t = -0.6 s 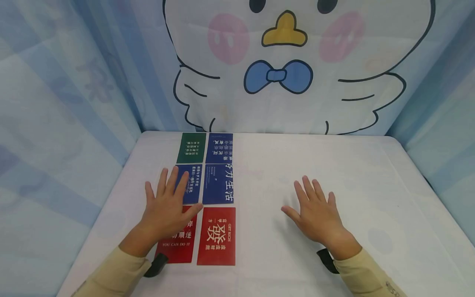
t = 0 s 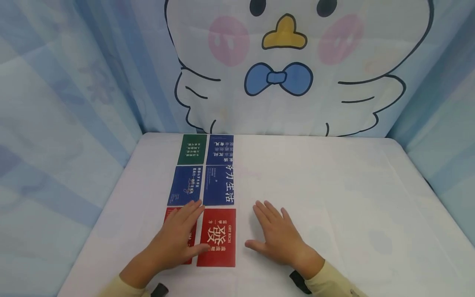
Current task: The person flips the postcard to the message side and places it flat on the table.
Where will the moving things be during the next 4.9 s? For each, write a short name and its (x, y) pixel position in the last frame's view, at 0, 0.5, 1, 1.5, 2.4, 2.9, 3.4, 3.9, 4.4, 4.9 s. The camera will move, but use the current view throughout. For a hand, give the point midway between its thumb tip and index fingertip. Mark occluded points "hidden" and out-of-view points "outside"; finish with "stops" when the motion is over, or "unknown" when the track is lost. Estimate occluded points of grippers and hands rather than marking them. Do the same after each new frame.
red postcard with one large character: (217, 237) (217, 237) (218, 237) (218, 235) (218, 231) (218, 229) (217, 224) (214, 221) (216, 221) (216, 228)
left hand: (208, 225) (212, 248) (212, 249) (210, 251) (206, 243) (205, 233) (201, 224) (196, 219) (202, 217) (205, 223)
right hand: (251, 223) (231, 241) (229, 247) (229, 242) (235, 237) (235, 231) (236, 224) (238, 219) (234, 216) (232, 219)

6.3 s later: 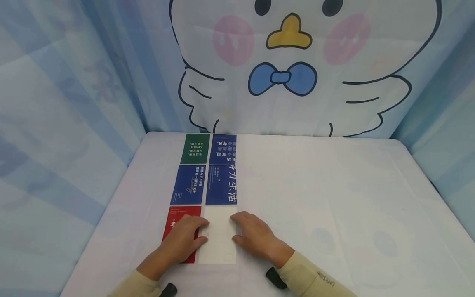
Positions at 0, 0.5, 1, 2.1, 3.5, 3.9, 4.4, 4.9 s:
blue postcard with large edge lettering: (222, 184) (222, 184) (222, 184) (221, 181) (222, 172) (223, 172) (222, 178) (221, 181)
left hand: (211, 232) (209, 211) (217, 191) (216, 190) (210, 169) (211, 168) (212, 174) (212, 179)
right hand: (235, 226) (238, 206) (234, 191) (237, 184) (243, 169) (240, 168) (238, 172) (235, 178)

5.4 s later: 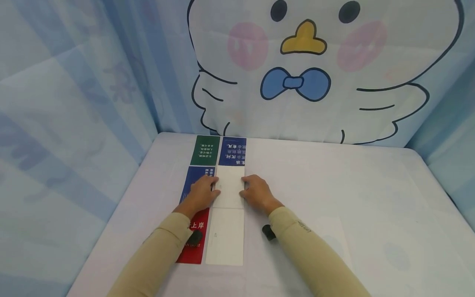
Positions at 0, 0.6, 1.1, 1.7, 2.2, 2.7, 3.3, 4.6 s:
left hand: (221, 184) (222, 184) (222, 185) (221, 176) (220, 157) (227, 158) (227, 161) (226, 152)
right hand: (244, 185) (244, 184) (243, 184) (244, 179) (253, 156) (242, 158) (243, 160) (249, 149)

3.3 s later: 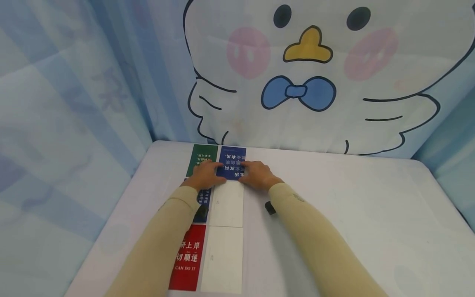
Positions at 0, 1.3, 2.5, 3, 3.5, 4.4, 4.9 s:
blue postcard with rows of characters: (232, 163) (234, 160) (233, 152) (231, 154) (232, 156) (232, 161) (231, 163)
left hand: (225, 171) (225, 162) (224, 149) (223, 151) (225, 157) (224, 163) (224, 165)
right hand: (242, 170) (249, 159) (248, 148) (246, 153) (246, 157) (245, 164) (244, 166)

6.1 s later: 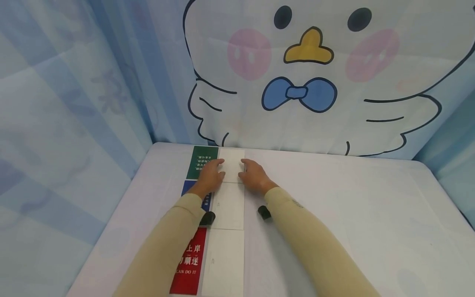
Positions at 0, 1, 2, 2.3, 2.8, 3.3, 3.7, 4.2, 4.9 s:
red YOU CAN DO IT postcard: (191, 261) (191, 261) (191, 261) (181, 266) (180, 264) (179, 262) (179, 261) (175, 264) (172, 258)
left hand: (226, 165) (207, 202) (181, 272) (180, 274) (178, 275) (171, 271) (167, 264) (163, 257) (158, 244)
right hand: (242, 166) (225, 204) (194, 270) (194, 276) (196, 265) (195, 259) (193, 261) (193, 263) (198, 255)

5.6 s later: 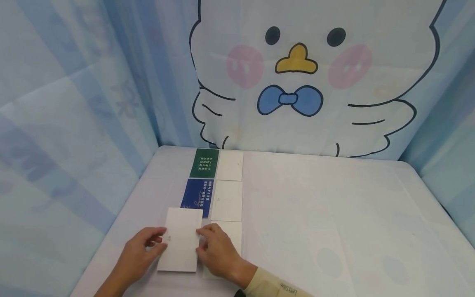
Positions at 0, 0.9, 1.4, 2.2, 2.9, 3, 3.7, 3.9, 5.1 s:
left hand: (168, 236) (172, 242) (173, 243) (173, 244) (174, 243) (174, 243) (175, 243) (175, 241) (192, 197)
right hand: (200, 238) (202, 243) (203, 244) (202, 245) (201, 247) (201, 247) (199, 248) (198, 247) (207, 202)

